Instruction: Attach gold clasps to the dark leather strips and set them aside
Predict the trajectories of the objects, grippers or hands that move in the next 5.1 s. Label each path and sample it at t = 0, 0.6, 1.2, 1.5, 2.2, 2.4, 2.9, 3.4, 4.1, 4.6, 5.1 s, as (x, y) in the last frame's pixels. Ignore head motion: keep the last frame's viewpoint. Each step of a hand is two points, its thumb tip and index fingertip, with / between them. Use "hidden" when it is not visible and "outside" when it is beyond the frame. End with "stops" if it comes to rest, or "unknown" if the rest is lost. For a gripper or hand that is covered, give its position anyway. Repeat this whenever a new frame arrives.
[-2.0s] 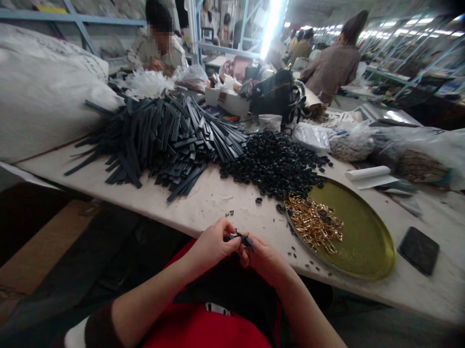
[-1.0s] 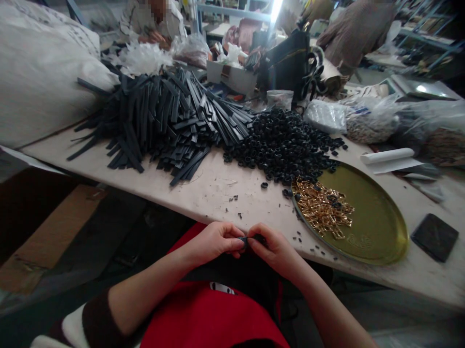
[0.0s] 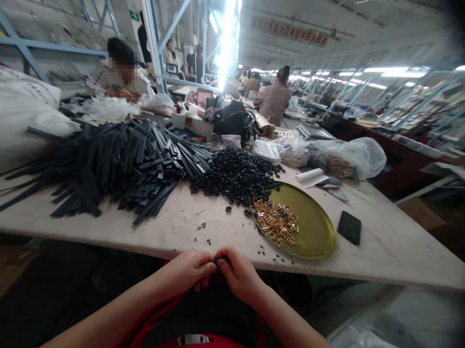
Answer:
dark leather strip with gold clasp: (216, 261) (206, 237) (202, 254) stops
pile of small black loops: (235, 176) (235, 176) (235, 176) (235, 176) (242, 178) (241, 177) (236, 182) (234, 180) (235, 182) (231, 179) (233, 186)
left hand: (217, 267)/(211, 281) (213, 228)/(213, 226) (275, 197)/(271, 196) (270, 196)/(272, 192) (239, 157)/(237, 146) (243, 153)/(237, 147) (238, 160)/(233, 154) (230, 164)/(226, 155) (205, 181)/(211, 169) (203, 181)/(208, 172) (208, 186)/(211, 176)
right hand: (221, 263)/(216, 262) (268, 210)/(266, 202) (272, 204)/(270, 199) (282, 193)/(280, 188) (261, 160)/(260, 163) (254, 158)/(253, 161) (240, 162)/(238, 165) (238, 159)/(236, 161) (264, 162)/(263, 163) unknown

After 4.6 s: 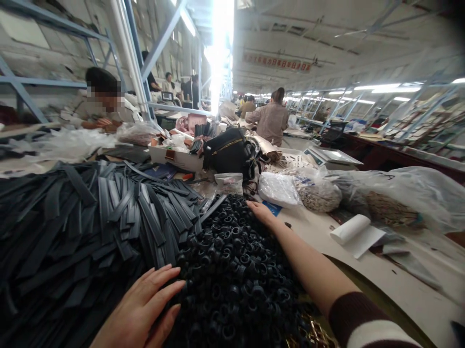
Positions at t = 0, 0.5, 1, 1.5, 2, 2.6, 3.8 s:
pile of small black loops: (234, 276) (238, 299) (236, 286) stops
left hand: (171, 314)/(183, 285) (180, 340)/(188, 302) outside outside/(131, 345) outside/(125, 327) unknown

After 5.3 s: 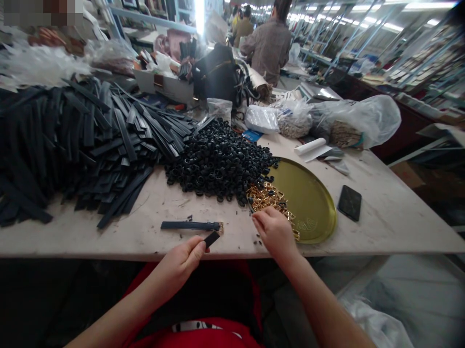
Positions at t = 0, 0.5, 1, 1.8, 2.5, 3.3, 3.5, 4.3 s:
dark leather strip: (206, 244) (211, 250) (209, 244) (200, 239) (208, 264) (206, 265) (206, 263) (205, 268)
gold clasp: hidden hidden (231, 242) (214, 232) (207, 263) (200, 270) (200, 261) (200, 267)
left hand: (208, 244)/(208, 257) (213, 250)/(211, 265) (221, 248)/(219, 252) (206, 241)/(209, 243) (210, 272)/(208, 278) (207, 277)/(203, 290) (204, 266)/(198, 282) (213, 277)/(196, 277)
right hand: (251, 221)/(248, 222) (262, 213)/(264, 218) (237, 242)/(236, 244) (218, 237)/(218, 243) (211, 267)/(214, 263) (208, 265)/(214, 271) (208, 267)/(210, 268) (212, 267)/(212, 276)

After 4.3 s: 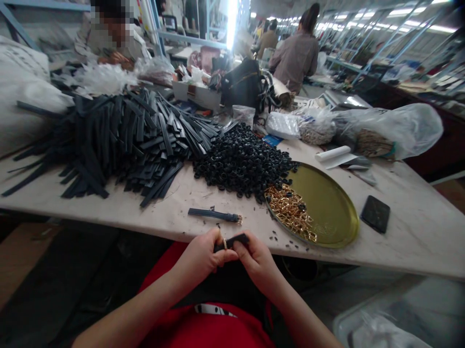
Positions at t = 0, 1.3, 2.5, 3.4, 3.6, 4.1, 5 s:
dark leather strip: (228, 244) (226, 225) (225, 233) (224, 259) (220, 260) (219, 262) (219, 295)
gold clasp: (225, 243) (238, 217) (236, 229) (232, 246) (231, 251) hidden hidden
left hand: (235, 253)/(220, 251) (229, 227)/(229, 233) (222, 234)/(223, 230) (229, 258)/(218, 253) (228, 263)/(224, 258) (221, 270)/(226, 252) (219, 295)/(219, 300)
right hand: (235, 243)/(234, 251) (259, 201)/(259, 202) (240, 226)/(229, 227) (228, 258)/(223, 253) (228, 259)/(230, 254) (225, 262)/(226, 258) (224, 291)/(220, 290)

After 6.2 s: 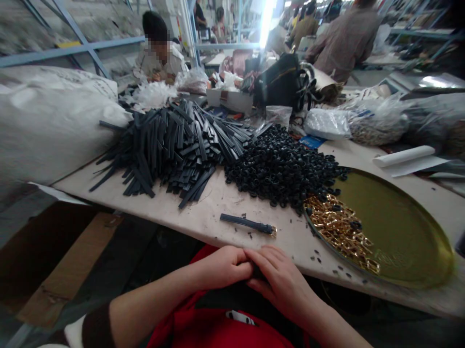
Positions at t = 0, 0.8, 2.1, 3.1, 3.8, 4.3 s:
dark leather strip: (249, 263) (234, 217) (239, 219) stops
dark leather strip: hidden hidden (232, 264) (261, 246) (275, 242) (279, 224)
small black loop: hidden hidden (272, 204) (277, 237) hidden hidden
left hand: (250, 268)/(253, 280) (202, 180)/(201, 180) (254, 243)/(259, 243) (261, 248)/(259, 260) (276, 243)/(268, 256) (283, 224)/(278, 237)
right hand: (251, 279)/(247, 253) (248, 226)/(246, 212) (275, 206)/(272, 205) (280, 239)/(273, 231) (329, 216)/(325, 212) (325, 201)/(322, 206)

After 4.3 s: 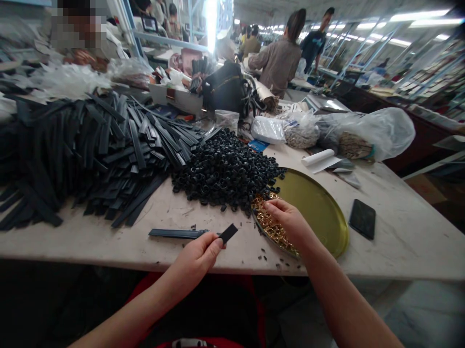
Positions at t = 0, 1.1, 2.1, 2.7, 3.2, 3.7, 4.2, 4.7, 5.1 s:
dark leather strip: (222, 239) (200, 277) (207, 278) (210, 291) (210, 301) (215, 290) (212, 267) (208, 250) (206, 262)
gold clasp: (266, 204) (218, 293) (209, 272) (204, 291) (205, 300) (209, 287) (207, 264) (222, 239) hidden
small black loop: hidden hidden hidden hidden hidden hidden hidden (238, 217) (219, 259)
left hand: (225, 239)/(221, 254) (217, 295)/(219, 288) (207, 287)/(211, 284) (210, 302)/(203, 308) (208, 311)/(204, 319) (211, 296)/(206, 310) (215, 269)/(214, 257) (212, 252)/(214, 259) (206, 269)/(209, 265)
right hand: (264, 206)/(264, 210) (213, 316)/(216, 295) (211, 278)/(213, 271) (217, 286)/(218, 291) (212, 305)/(214, 305) (215, 296)/(216, 302) (232, 260)/(221, 276) (238, 223)/(238, 226) (222, 264)/(225, 258)

